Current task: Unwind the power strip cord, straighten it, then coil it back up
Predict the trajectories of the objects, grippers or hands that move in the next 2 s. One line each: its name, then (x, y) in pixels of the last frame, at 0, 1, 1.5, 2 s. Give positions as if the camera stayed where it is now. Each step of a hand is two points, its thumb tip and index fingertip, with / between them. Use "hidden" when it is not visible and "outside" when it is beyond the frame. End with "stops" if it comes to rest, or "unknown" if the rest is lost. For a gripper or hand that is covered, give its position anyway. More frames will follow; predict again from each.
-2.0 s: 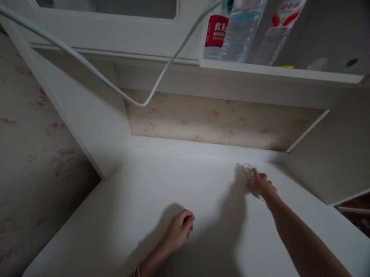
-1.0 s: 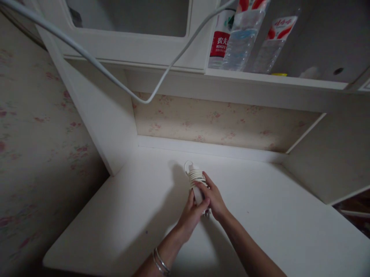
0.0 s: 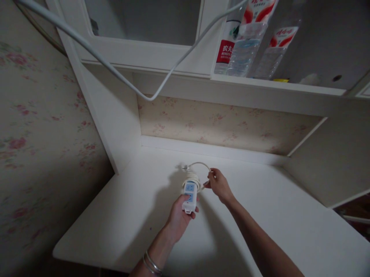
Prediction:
white power strip with cord: (190, 193) (177, 200) (167, 202) (168, 193)
left hand: (190, 195)/(194, 195) (169, 201)/(174, 205) (160, 202)/(164, 206) (162, 195)/(166, 198)
right hand: (208, 173)/(208, 171) (242, 174)/(244, 178) (265, 177)/(269, 180) (259, 193)/(265, 192)

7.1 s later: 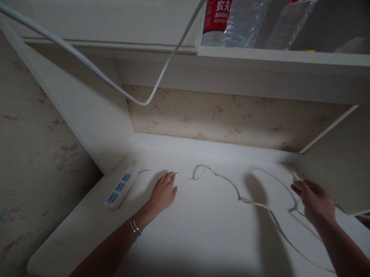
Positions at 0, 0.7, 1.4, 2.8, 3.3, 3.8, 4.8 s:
white power strip with cord: (121, 187) (120, 190) (115, 192) (122, 189) stops
left hand: (175, 188)/(176, 176) (188, 180)/(192, 175) (156, 199)/(172, 217) (157, 171)/(155, 174) (160, 177)/(157, 180) (139, 179)/(135, 172) (130, 189)/(132, 178)

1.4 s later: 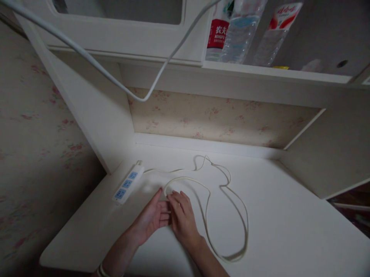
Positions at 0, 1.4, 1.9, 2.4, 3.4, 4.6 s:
left hand: (164, 190)/(179, 204) (160, 167)/(158, 170) (163, 173)/(160, 176) (144, 175)/(140, 169) (136, 185)/(136, 175) (188, 184)/(185, 185)
right hand: (175, 210)/(169, 196) (273, 188)/(273, 192) unknown

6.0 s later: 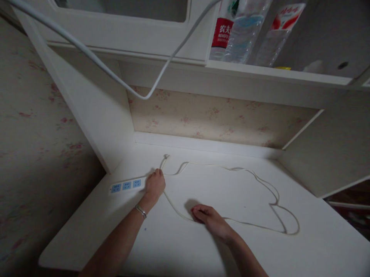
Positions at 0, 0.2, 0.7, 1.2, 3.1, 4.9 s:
white power strip with cord: (127, 185) (128, 189) (128, 199) (126, 201) (110, 201) (109, 203)
left hand: (160, 177)/(161, 172) (161, 181)/(164, 171) (165, 186)/(166, 183) (170, 188)/(170, 188) (178, 172)/(179, 176) (160, 145)/(160, 150)
right hand: (193, 210)/(192, 217) (192, 207)/(190, 212) (183, 187)/(175, 177) (171, 189)/(169, 186) (295, 174)/(290, 178) unknown

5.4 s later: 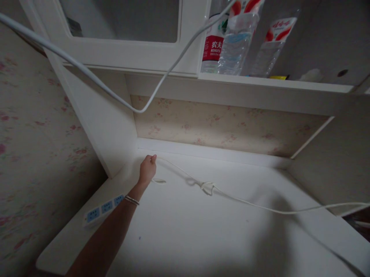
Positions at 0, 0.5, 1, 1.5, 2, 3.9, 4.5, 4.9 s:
left hand: (154, 156)/(154, 160) (185, 171)/(187, 170) (202, 196)/(203, 196) (196, 200)/(200, 201) (163, 181)/(169, 187) (156, 191)/(155, 180) (153, 194)/(156, 184) (155, 192)/(159, 186)

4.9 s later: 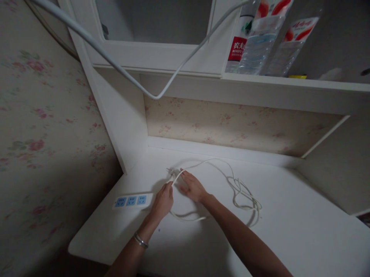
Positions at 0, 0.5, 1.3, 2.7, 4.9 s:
white power strip with cord: (132, 201) (136, 199) (135, 198) (128, 196) (141, 205)
left hand: (171, 188)/(174, 182) (179, 187)/(181, 189) (205, 187)/(206, 184) (188, 168)/(188, 175) unknown
right hand: (181, 188)/(178, 173) (188, 184)/(189, 188) (238, 183)/(232, 186) (328, 220)/(313, 221) (178, 198)/(174, 187)

